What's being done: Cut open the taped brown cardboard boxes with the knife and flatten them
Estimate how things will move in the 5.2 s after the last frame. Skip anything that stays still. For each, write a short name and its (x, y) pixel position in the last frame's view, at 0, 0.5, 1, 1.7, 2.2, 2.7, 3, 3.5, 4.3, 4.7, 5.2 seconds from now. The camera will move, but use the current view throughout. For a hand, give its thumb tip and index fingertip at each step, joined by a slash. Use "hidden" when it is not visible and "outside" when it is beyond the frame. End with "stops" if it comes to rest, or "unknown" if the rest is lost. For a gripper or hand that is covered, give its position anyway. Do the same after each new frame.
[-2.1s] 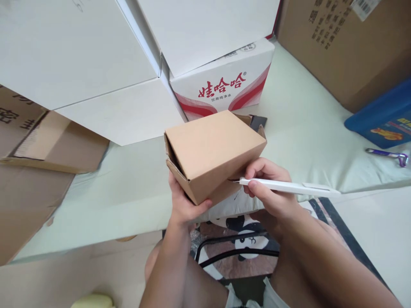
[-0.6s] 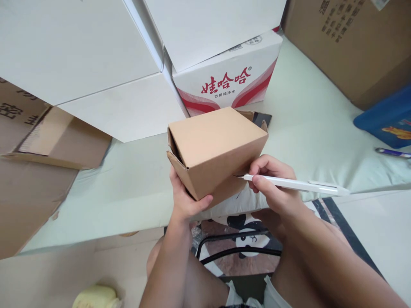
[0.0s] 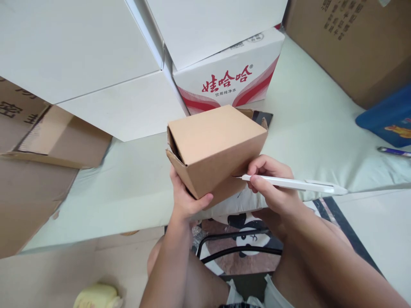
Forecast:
white utility knife: (292, 184) (289, 184) (287, 184) (292, 179) (295, 161) (292, 161) (279, 158) (265, 151) stops
left hand: (213, 198)/(178, 161) (211, 197)/(177, 160) (212, 196)/(179, 160) (210, 196)/(177, 160) (210, 196)/(177, 160) (208, 195)/(175, 160) (207, 194)/(175, 160) (205, 196)/(176, 160) (177, 184)/(176, 163) (177, 181)/(173, 161) (178, 180)/(173, 158)
right hand: (245, 176)/(249, 180) (244, 177)/(247, 181) (243, 177)/(246, 181) (248, 170)/(252, 176) (259, 164)/(264, 168) (256, 161)/(256, 161) (252, 160)/(252, 160) (250, 162)/(254, 164) (250, 162)/(256, 162) (249, 163)/(256, 165) (248, 164)/(255, 165)

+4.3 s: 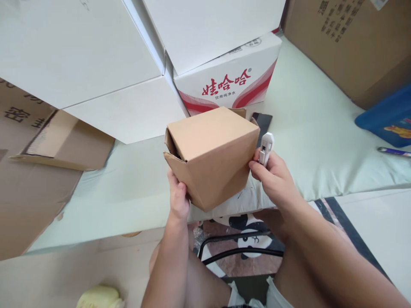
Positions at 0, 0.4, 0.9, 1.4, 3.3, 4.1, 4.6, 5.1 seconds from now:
small brown cardboard box: (212, 155) (211, 155) (211, 155) (211, 155) (203, 157) (204, 148) stops
white utility knife: (265, 151) (265, 152) (264, 153) (264, 154) (246, 162) (242, 164) (239, 172) (232, 187)
left hand: (178, 185)/(177, 164) (178, 182)/(175, 162) (180, 181)/(174, 160) (180, 179)/(175, 161) (172, 181)/(191, 172) (213, 187)/(201, 171) (226, 193)/(210, 178) (205, 179)/(187, 161)
right hand: (249, 163)/(256, 163) (248, 164)/(255, 166) (248, 165)/(255, 166) (248, 165)/(254, 166) (221, 184)/(235, 169) (221, 190)/(229, 149) (217, 189)/(232, 179) (224, 183)/(233, 188)

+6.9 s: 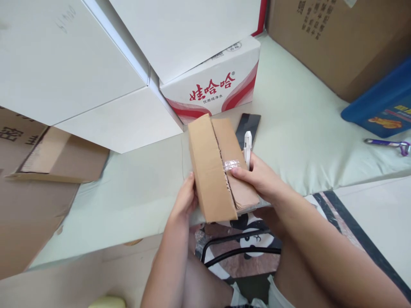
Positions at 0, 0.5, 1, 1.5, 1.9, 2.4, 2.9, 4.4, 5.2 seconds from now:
small brown cardboard box: (220, 168) (219, 167) (213, 168) (212, 168) (208, 167) (211, 171) (211, 168) (207, 170) (215, 169)
white utility knife: (248, 150) (250, 147) (251, 152) (229, 184) (222, 190) (273, 174) (260, 194) (245, 158) (255, 169)
left hand: (195, 170)/(202, 172) (229, 231)/(216, 185) unknown
right hand: (227, 169)/(227, 155) (229, 162)/(237, 156) (231, 169)/(237, 159) (221, 187)/(222, 188) (222, 192)/(216, 192) (256, 170)/(241, 169) (225, 182)/(226, 184) (248, 162)/(244, 154) (234, 189)/(210, 181)

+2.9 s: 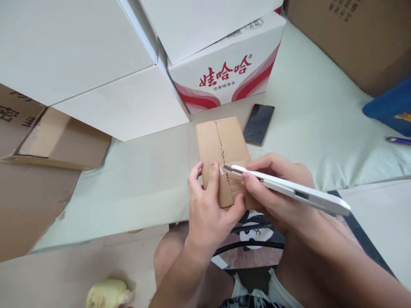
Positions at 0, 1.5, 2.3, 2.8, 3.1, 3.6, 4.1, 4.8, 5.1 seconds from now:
small brown cardboard box: (223, 159) (220, 160) (229, 160) (231, 158) (229, 158) (226, 157) (224, 160) (230, 161) (234, 160)
white utility knife: (286, 187) (256, 151) (276, 161) (276, 161) (276, 161) (276, 161) (276, 161) (264, 137) (305, 161)
left hand: (236, 193)/(217, 164) (219, 189)/(202, 159) (211, 196)/(219, 176) (213, 195)/(230, 179) (222, 197)/(223, 174) (226, 189)/(223, 162) (219, 185)/(216, 163) (240, 194)/(226, 166) (248, 197)/(239, 172)
right hand: (242, 173)/(243, 176) (258, 156)/(254, 147) (248, 182)/(223, 172) (250, 188)/(231, 182) (246, 189)/(227, 182) (240, 192)/(225, 186) (263, 154)/(256, 149) (270, 153)/(270, 154) (282, 161)/(290, 150)

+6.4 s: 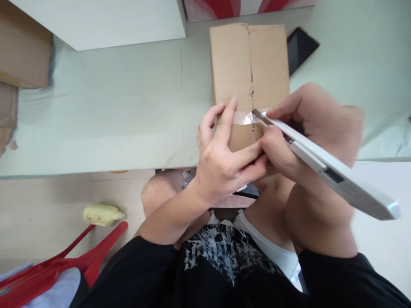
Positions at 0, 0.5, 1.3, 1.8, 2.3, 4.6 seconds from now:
small brown cardboard box: (250, 90) (248, 96) (250, 95) (247, 91) (248, 101) (225, 98)
white utility knife: (318, 161) (319, 154) (310, 154) (319, 146) (339, 164) hidden
left hand: (270, 153)/(252, 146) (265, 152)/(250, 140) (248, 144)/(247, 97) (253, 113)/(255, 117) (243, 120)/(245, 124) (223, 154)/(219, 122)
right hand: (271, 133)/(271, 130) (283, 127)/(275, 124) (270, 118)/(279, 104) (279, 114)/(283, 92) (280, 114)/(266, 132) unknown

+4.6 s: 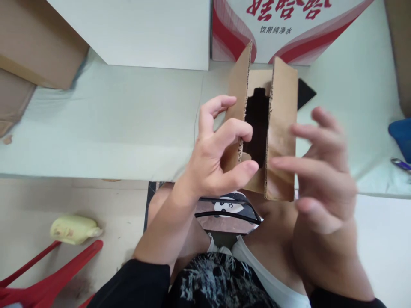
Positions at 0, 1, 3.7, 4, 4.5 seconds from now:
small brown cardboard box: (262, 127) (250, 159) (224, 130) (216, 132) (252, 119)
left hand: (256, 176)/(250, 145) (189, 111)/(181, 112) (150, 86)/(182, 101) (151, 90)/(180, 107) (151, 85)/(169, 93)

